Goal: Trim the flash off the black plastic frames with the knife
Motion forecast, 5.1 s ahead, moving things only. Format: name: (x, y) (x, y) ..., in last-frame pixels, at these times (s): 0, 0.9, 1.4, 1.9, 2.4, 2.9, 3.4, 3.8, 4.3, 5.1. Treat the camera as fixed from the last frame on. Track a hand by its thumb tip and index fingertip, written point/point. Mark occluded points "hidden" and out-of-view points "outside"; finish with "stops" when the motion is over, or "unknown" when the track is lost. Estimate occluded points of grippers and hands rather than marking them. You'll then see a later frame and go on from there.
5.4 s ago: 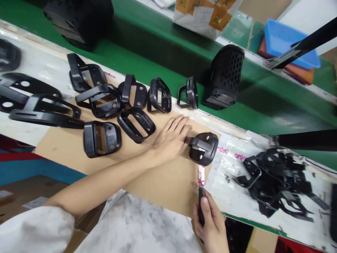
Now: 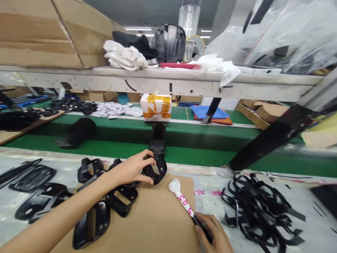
black plastic frame with handle: (155, 169) (192, 227) (192, 217) (167, 178) (169, 181) (174, 185) (174, 193) (174, 188) (187, 180) (181, 190)
thin black strip: hidden hidden hidden (231, 217) (200, 181) (170, 190) hidden hidden hidden hidden
left hand: (154, 182)/(154, 167) outside/(187, 234) (183, 212)/(188, 215) (169, 174)/(172, 171) (167, 174)/(171, 179) (166, 172)/(172, 176) (173, 181)/(171, 182) (165, 169)/(170, 178) (176, 181)/(179, 186) (169, 174)/(176, 182)
right hand: (199, 222)/(194, 211) (200, 204)/(195, 214) (199, 197)/(195, 198) (224, 211)/(230, 222) (211, 186)/(211, 189) (174, 202)/(167, 200) (187, 187)/(188, 180) (177, 175)/(172, 171) (193, 173)/(189, 167) (186, 175)/(181, 172)

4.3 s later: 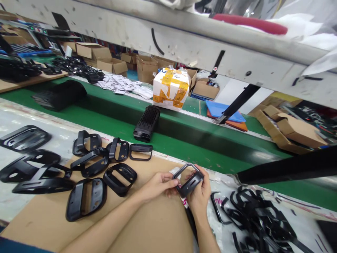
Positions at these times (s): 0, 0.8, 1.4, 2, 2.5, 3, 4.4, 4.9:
black plastic frame with handle: (189, 181) (181, 189) (182, 203) (198, 201) (198, 201) (190, 200) (176, 186) (179, 188)
left hand: (180, 182)/(179, 186) (174, 172)/(178, 181) (177, 179)/(174, 190) (187, 191)/(186, 202) (184, 191)/(182, 202) (186, 198)/(179, 198) (169, 180)/(172, 169) (166, 181)/(172, 167)
right hand: (199, 176)/(194, 167) (192, 177)/(185, 171) (193, 183)/(181, 184) (210, 178)/(198, 188) (212, 179)/(201, 188) (204, 181)/(194, 190) unknown

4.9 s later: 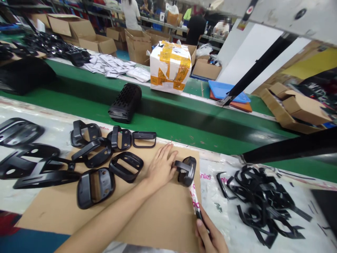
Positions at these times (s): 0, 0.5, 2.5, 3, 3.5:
black plastic frame with handle: (185, 171) (186, 170) (186, 170) (168, 172) (179, 175)
black-handled tool with white wrapped head: hidden (195, 207) hidden (218, 186) (209, 182)
left hand: (172, 166)/(177, 152) (171, 165)/(176, 151) (172, 162)/(178, 153) (175, 175)/(176, 167) (187, 176)/(181, 184)

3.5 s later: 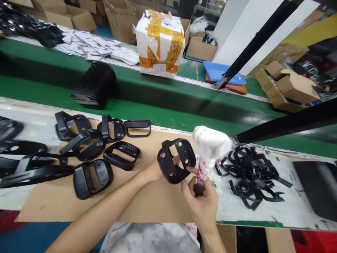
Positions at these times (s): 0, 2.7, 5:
black plastic frame with handle: (176, 160) (183, 157) (169, 162)
black-handled tool with white wrapped head: (205, 163) hidden (199, 189)
left hand: (184, 160)/(179, 168) (169, 151)/(175, 142) unknown

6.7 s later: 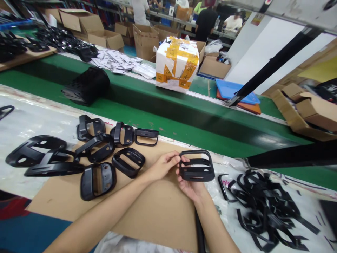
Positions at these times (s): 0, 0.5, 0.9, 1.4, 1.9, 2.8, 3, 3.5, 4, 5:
black plastic frame with handle: (196, 166) (188, 157) (180, 178) (181, 180) (180, 180) (183, 172) (182, 168) (190, 186) (194, 195) (171, 176)
left hand: (182, 157)/(187, 162) (172, 147)/(173, 157) (178, 156)/(175, 170) (182, 160)/(176, 175) (181, 160)/(176, 175) (181, 162)/(179, 163) (175, 152)/(176, 153) (187, 168)/(183, 170) (189, 174)/(180, 184) (186, 164)/(183, 176)
right hand: (184, 166)/(179, 166) (189, 166)/(185, 166) (187, 162)/(185, 157) (182, 166)/(178, 163) (181, 165)/(179, 164) (197, 163)/(190, 161) (197, 166)/(193, 153) (208, 164)/(192, 181) (203, 167)/(190, 181) (210, 159)/(194, 168)

